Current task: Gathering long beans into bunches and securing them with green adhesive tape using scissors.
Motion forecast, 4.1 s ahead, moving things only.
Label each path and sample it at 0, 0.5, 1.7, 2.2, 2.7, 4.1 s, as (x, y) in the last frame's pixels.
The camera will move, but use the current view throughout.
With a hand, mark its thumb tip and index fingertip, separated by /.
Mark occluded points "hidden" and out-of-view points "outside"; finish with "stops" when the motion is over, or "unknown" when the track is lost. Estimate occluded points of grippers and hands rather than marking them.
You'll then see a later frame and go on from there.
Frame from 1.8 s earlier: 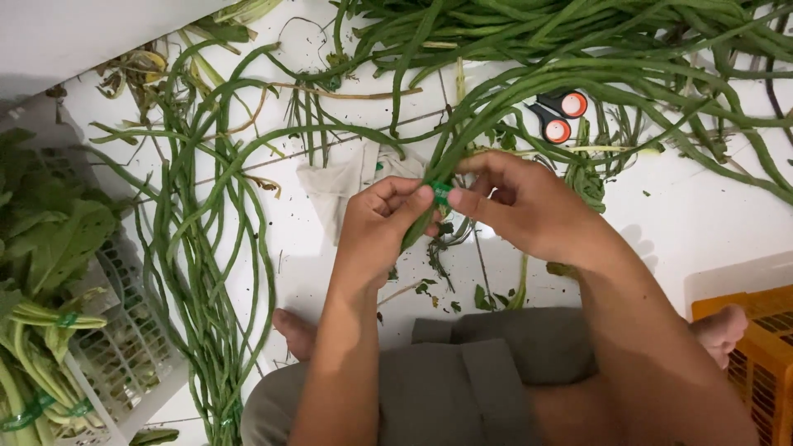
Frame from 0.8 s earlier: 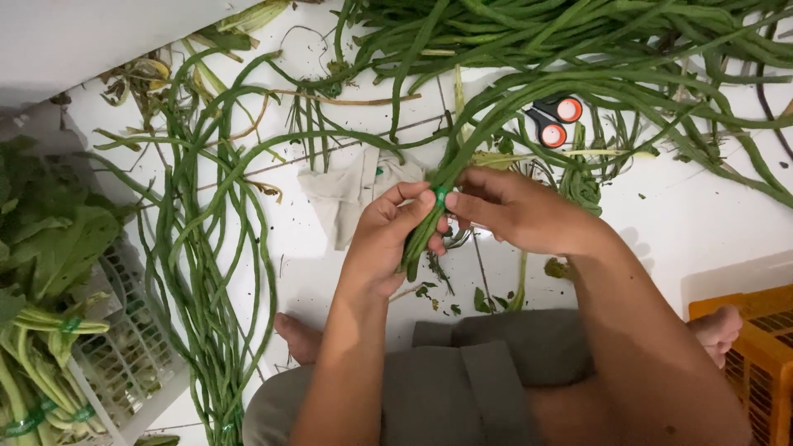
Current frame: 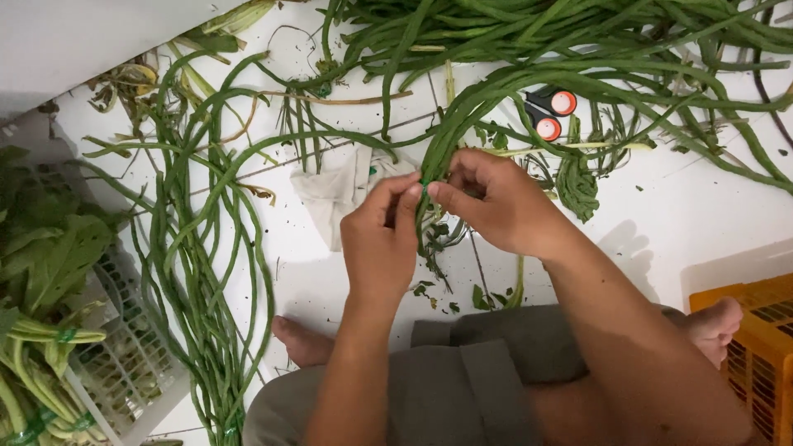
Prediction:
taped bunch of long beans: (493, 89) (486, 92) (506, 91) (504, 96) (503, 101) (515, 99)
left hand: (412, 185)/(419, 175) (420, 194)/(418, 168) (413, 185)/(423, 184) (440, 199)/(436, 188) (425, 192)/(441, 195) (417, 187)/(428, 180)
right hand: (436, 187)/(449, 198) (438, 178)/(449, 189) (439, 183)/(443, 195) (447, 185)/(449, 197) (435, 178)/(450, 207) (459, 190)/(465, 198)

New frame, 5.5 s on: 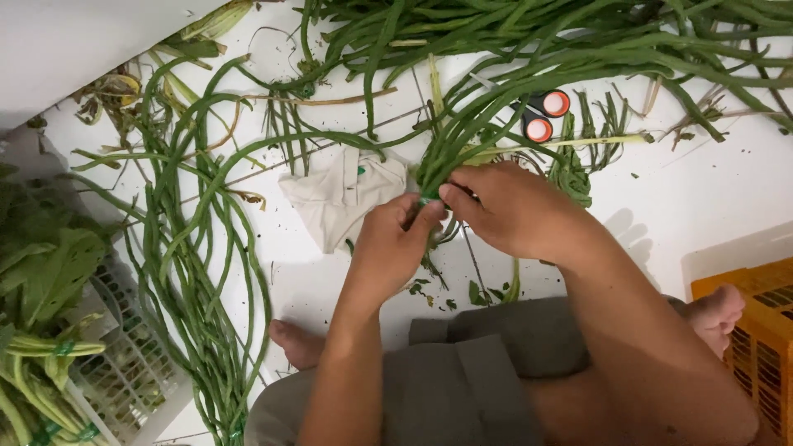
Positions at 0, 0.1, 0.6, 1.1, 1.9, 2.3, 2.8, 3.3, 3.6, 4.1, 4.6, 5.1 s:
taped bunch of long beans: (502, 94) (499, 93) (513, 79) (472, 78) (423, 51) (421, 48) (416, 52) (418, 64) (450, 117) outside outside outside
roll of green tape: hidden hidden (478, 181) (440, 184) (424, 156) (436, 156) (381, 116) stops
black and orange scissors: (537, 113) (537, 113) (534, 111) (528, 126) (414, 249) (399, 243) (406, 252) (474, 238) (461, 232) (478, 267) stops
left hand: (434, 203)/(443, 222) (431, 195)/(440, 220) (420, 184)/(426, 187) (377, 175)/(392, 186) (353, 172)/(376, 174) (361, 176)/(381, 181) (361, 170)/(389, 177) (355, 171)/(382, 205) (382, 229)/(402, 256) outside outside outside
right hand: (448, 185)/(458, 216) (451, 179)/(452, 213) (544, 123)/(544, 111) (535, 146)/(546, 121) (396, 288)/(406, 252) (381, 275)/(385, 245) (388, 281)/(396, 255) (472, 252)/(476, 230) (457, 264)/(458, 243) outside outside outside

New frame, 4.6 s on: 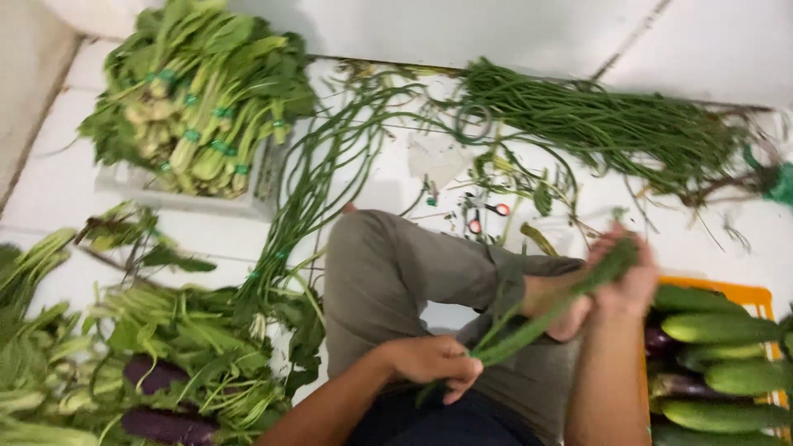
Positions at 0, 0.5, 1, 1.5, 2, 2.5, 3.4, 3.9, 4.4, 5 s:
taped bunch of long beans: (551, 312) (437, 289) (469, 307) (371, 316) (328, 247) (329, 133) (334, 189) (335, 196) (331, 182) (328, 159)
left hand: (483, 370)/(450, 392) (399, 320)/(392, 362) (411, 363)/(391, 399) (187, 394)/(193, 430) (157, 372)/(172, 403) (158, 105)/(242, 176) (272, 251)/(266, 263) (279, 263)/(270, 267) (290, 262)/(274, 259) (366, 207)/(359, 200)
right hand: (637, 232)/(620, 225) (503, 255)/(525, 242) (415, 260)/(419, 264) (471, 250)/(473, 255) (449, 87)/(458, 85) (356, 211)/(361, 220) (429, 241)/(428, 231) (388, 300)/(387, 299) (416, 331)/(414, 329) (578, 309)/(574, 304)

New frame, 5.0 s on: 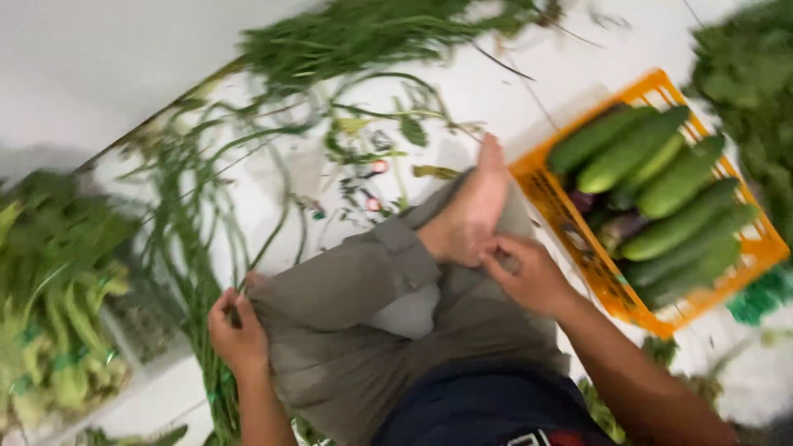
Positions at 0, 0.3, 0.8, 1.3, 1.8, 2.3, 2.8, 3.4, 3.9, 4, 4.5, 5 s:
roll of green tape: (292, 109) (292, 109) (292, 109) (292, 109) (278, 101) stops
small bunch of loose long beans: hidden hidden hidden hidden hidden hidden (370, 11) (359, 3) (285, 127) (283, 129) (277, 123) (273, 107)
left hand: (242, 301)/(233, 295) (274, 275)/(272, 274) (326, 243)/(324, 242) (281, 126)/(287, 124) (261, 121)/(265, 116) (273, 118)/(277, 113) (300, 109)/(315, 103) (295, 97)/(325, 90) (257, 117)/(274, 101) (254, 121)/(273, 105) (262, 112)/(277, 107) (278, 108)/(283, 103)
right hand: (484, 258)/(478, 254) (588, 209)/(581, 205) (458, 189)/(453, 186) (402, 183)/(391, 180) (330, 104)/(329, 89) (365, 74)/(354, 58) (347, 41)/(341, 39) (372, 33)/(373, 25) (352, 118)/(347, 126) (360, 119)/(355, 124) (349, 76)/(344, 69) (347, 69)/(341, 52)

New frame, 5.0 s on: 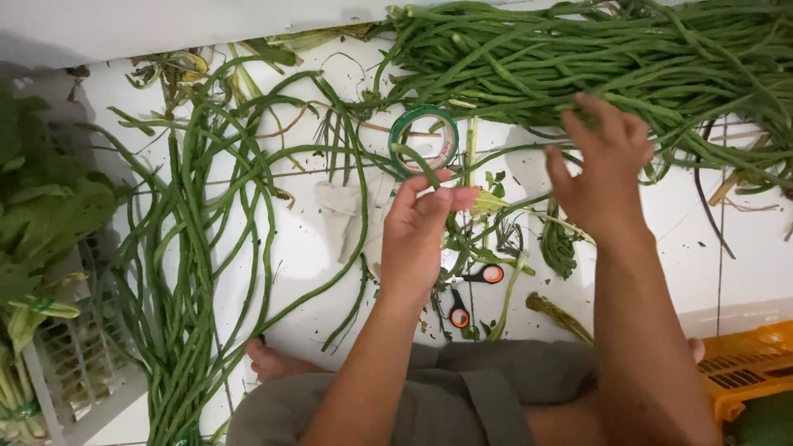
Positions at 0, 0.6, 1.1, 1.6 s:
small bunch of loose long beans: (434, 180) (474, 175) (398, 218) (361, 232)
left hand: (446, 193)/(449, 176) (475, 209)/(485, 192) (350, 188)/(380, 191) (316, 175)/(331, 187)
right hand: (554, 148)/(561, 119) (486, 217)/(508, 207) (434, 297)/(447, 296) (556, 218)/(568, 171)

